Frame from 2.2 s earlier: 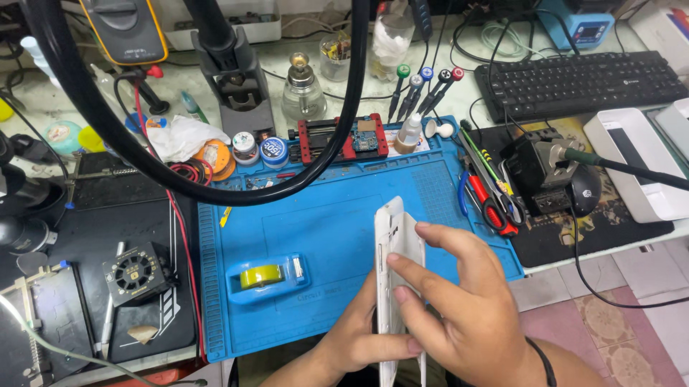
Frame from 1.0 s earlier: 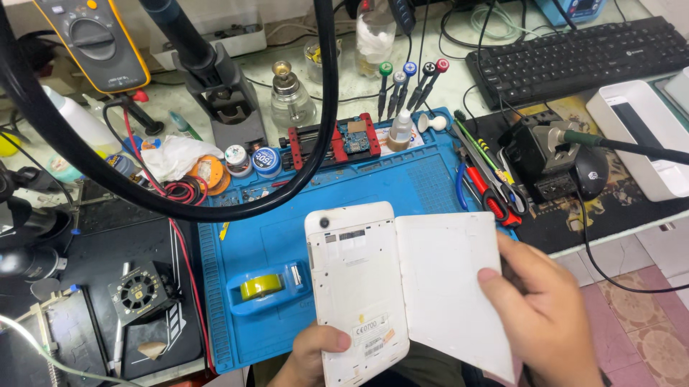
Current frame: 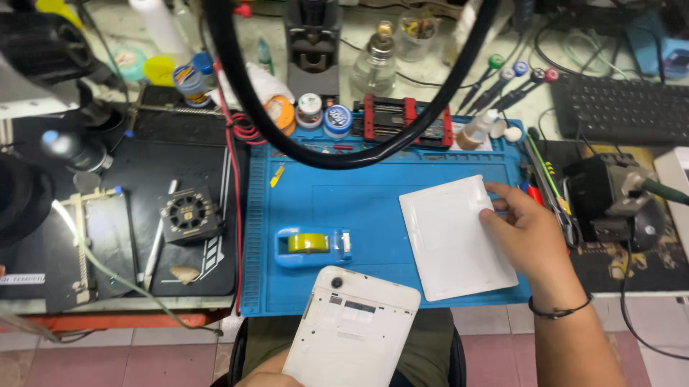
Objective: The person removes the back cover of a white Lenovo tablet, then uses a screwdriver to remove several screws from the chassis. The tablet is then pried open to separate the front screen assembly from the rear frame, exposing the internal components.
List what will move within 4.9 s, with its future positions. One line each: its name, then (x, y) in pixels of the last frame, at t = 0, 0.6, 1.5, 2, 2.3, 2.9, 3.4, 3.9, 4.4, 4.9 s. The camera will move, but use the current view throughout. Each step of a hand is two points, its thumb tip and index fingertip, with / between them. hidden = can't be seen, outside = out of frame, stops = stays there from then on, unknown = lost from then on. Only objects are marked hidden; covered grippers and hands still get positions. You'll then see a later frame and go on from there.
white tablet: (351, 339) (275, 328) (325, 309) (315, 315) (307, 318) (394, 278) (402, 255) (397, 249) (396, 252) (402, 255)
white tablet back cover: (458, 239) (446, 232) (446, 232) (397, 227) (311, 197) (288, 210) stops
blue tape dispenser with yellow tape: (312, 246) (353, 250) (543, 114) stops
left hand: (300, 346)/(338, 299) (295, 333)/(331, 293) (292, 339)/(328, 293) (272, 358)/(319, 302) (266, 367)/(309, 304) (399, 370)/(395, 295) (341, 329)/(327, 305) (376, 321)/(366, 274) (373, 321)/(362, 277) (382, 313)/(365, 256)
right hand: (483, 215)/(489, 183) (369, 287)/(370, 231) (491, 207)/(514, 192) (439, 232)/(440, 220) (353, 216)/(358, 201) (416, 254)/(404, 242) (393, 230)/(400, 210) (407, 266)/(422, 225) (418, 259)/(428, 235) (526, 99)/(538, 66)

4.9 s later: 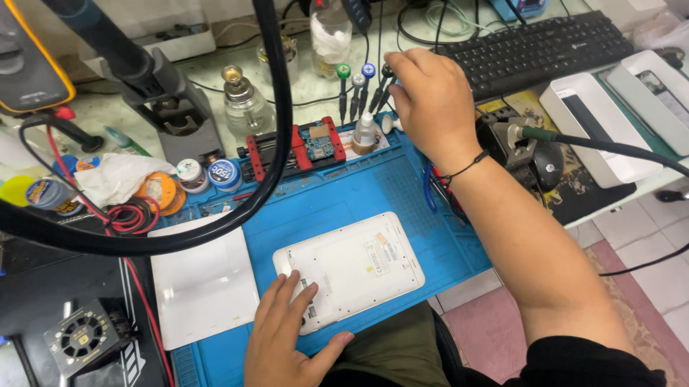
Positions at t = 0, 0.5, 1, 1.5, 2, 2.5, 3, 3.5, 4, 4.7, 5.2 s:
dark precision screwdriver with black cap: (379, 90) (380, 88) (389, 145) (399, 212) (376, 246) (356, 247) (355, 255) (348, 252) (340, 248) (335, 230) (322, 231)
tiny black screw: hidden hidden hidden (313, 260) (313, 260) (313, 260) (317, 261) (306, 261) (310, 261) (257, 278) (219, 290)
left hand: (346, 337)/(312, 286) (351, 334)/(316, 288) (355, 335)/(318, 288) (359, 337)/(324, 282) (354, 332)/(277, 275) (358, 337)/(285, 280) (357, 335)/(283, 277) (352, 332)/(282, 275) (349, 330)/(300, 281) (246, 294)/(219, 268) (297, 308)/(270, 284)
right hand: (393, 91)/(387, 60) (401, 77)/(393, 66) (422, 59)/(416, 49) (414, 196)/(417, 173) (390, 251)/(393, 236) (363, 250)/(365, 238) (358, 267)/(381, 250) (345, 258)/(327, 242) (344, 262)/(328, 234) (336, 239)/(335, 228) (321, 236)/(321, 227)

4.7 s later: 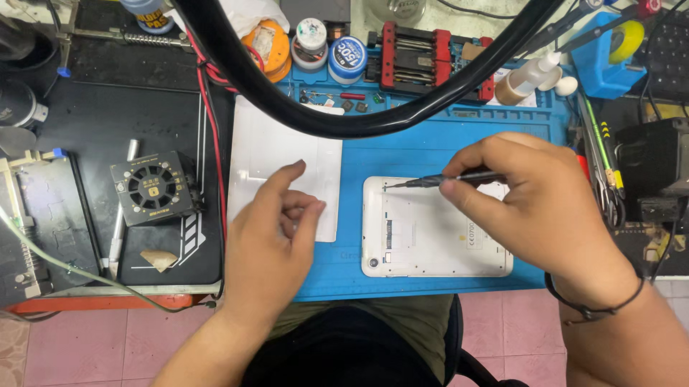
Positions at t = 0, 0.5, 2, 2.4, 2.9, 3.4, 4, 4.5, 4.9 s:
dark precision screwdriver with black cap: (444, 180) (430, 175) (419, 176) (433, 218) (423, 216) (442, 258) (432, 270) (422, 277) (420, 279)
tiny black screw: (346, 199) (301, 195) stops
tiny black screw: (385, 187) (386, 183) (387, 183) (362, 234) (358, 232) (327, 226) (287, 218) stops
left hand: (318, 208)/(300, 168) (379, 246)/(362, 211) (411, 292)/(400, 255) (354, 243)/(348, 222) (349, 247)/(334, 197) (297, 209)/(274, 177) (393, 303)/(380, 229) (379, 283)/(374, 224) (387, 287)/(374, 225)
right hand: (446, 192)/(452, 178) (432, 181)/(439, 171) (419, 191)/(412, 168) (451, 232)/(447, 218) (431, 228)/(431, 214) (450, 272)/(454, 254) (442, 285)/(448, 271) (465, 334)/(431, 301) (461, 329)/(402, 279)

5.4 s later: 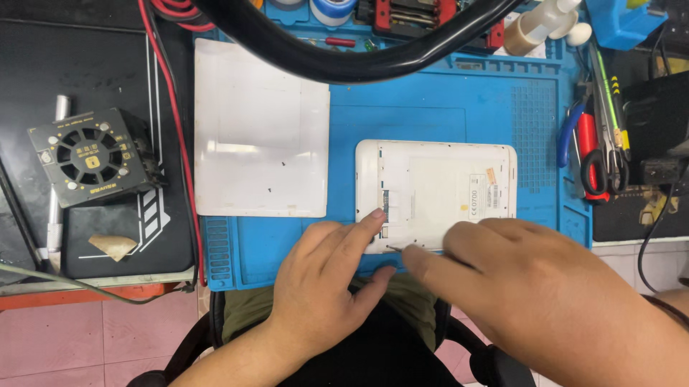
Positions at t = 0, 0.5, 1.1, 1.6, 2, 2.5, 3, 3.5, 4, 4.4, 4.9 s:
dark precision screwdriver with black cap: (415, 253) (414, 251) (446, 240) (449, 243) (476, 239) (471, 249) (438, 254) (443, 256) (446, 257) (460, 252) (511, 246)
tiny black screw: (388, 246) (388, 247) (387, 246) (383, 253) (234, 180) stops
tiny black screw: hidden hidden hidden hidden (421, 244) (421, 244) (425, 247) (421, 247) (419, 247) (393, 254) (279, 175)
left hand: (388, 269)/(377, 210) (389, 272)/(379, 213) (382, 266)/(378, 215) (377, 258)/(372, 212) (270, 186)/(249, 131) (393, 267)/(394, 222) (378, 254)/(386, 220) (386, 266)/(385, 230) (387, 275)/(383, 236) (389, 266)/(387, 252) (280, 190)/(268, 147)
right hand: (457, 308)/(413, 256) (458, 299)/(427, 261) (463, 254)/(469, 236) (464, 255)/(469, 240) (491, 249)/(502, 237) (483, 261)/(497, 248) (487, 305)/(466, 275) (477, 295)/(445, 239) (485, 300)/(461, 259) (489, 275)/(488, 255) (523, 257)/(537, 244)

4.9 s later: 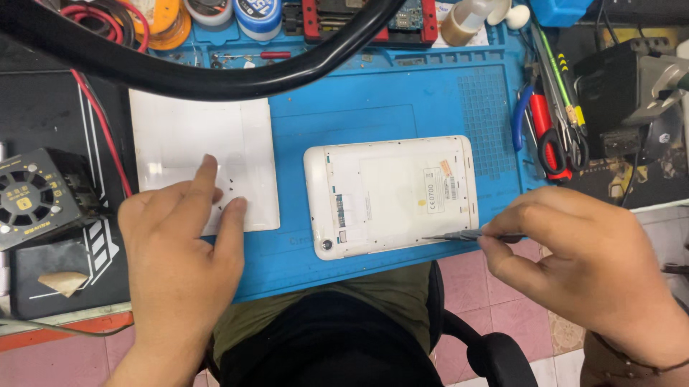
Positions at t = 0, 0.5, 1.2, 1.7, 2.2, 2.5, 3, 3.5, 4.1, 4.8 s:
dark precision screwdriver with black cap: (474, 235) (437, 247) (439, 246) (446, 245) (516, 239) (516, 234) (506, 233) (501, 235) (502, 234) (509, 244)
tiny black screw: (417, 239) (417, 241) (416, 242) (391, 251) (326, 227) (287, 212) (220, 187) stops
left hand: (239, 205)/(221, 165) (362, 265)/(353, 233) (368, 276)/(355, 239) (369, 272)/(364, 248) (225, 211)/(207, 202) (247, 213)/(218, 192) (352, 270)/(338, 241) (350, 271)/(338, 244) (352, 273)/(340, 246) (368, 286)/(350, 241)
right hand: (487, 245)/(498, 230) (475, 270)/(461, 241) (480, 272)/(451, 233) (475, 262)/(467, 242) (528, 251)/(534, 234) (527, 246)/(534, 231) (524, 255)/(530, 235) (520, 254)/(527, 241) (517, 255)/(505, 215) (532, 265)/(531, 252)

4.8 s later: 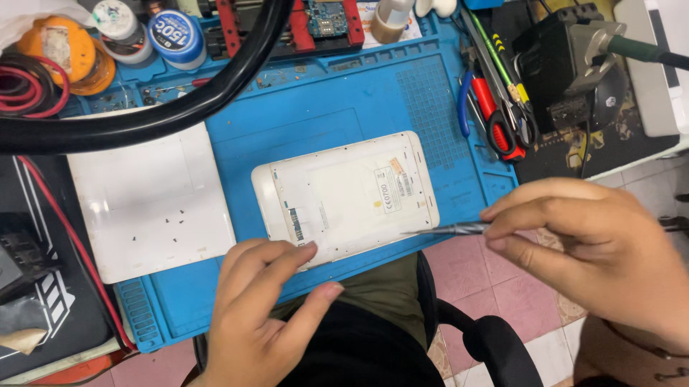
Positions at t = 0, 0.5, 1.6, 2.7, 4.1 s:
dark precision screwdriver with black cap: (468, 229) (498, 218) (478, 187) (453, 187) (444, 213)
tiny black screw: (427, 218) (431, 222) hidden (206, 226) (206, 226)
tiny black screw: hidden hidden (421, 193) (422, 191) (385, 233)
left hand: (337, 291)/(313, 250) (353, 289)/(336, 252) (205, 219)/(180, 201) (334, 272)/(318, 250) (335, 265)/(318, 231)
right hand: (493, 246)/(489, 233) (509, 226)/(512, 211) (490, 197)/(497, 180) (473, 209)/(456, 172) (458, 223)/(455, 206)

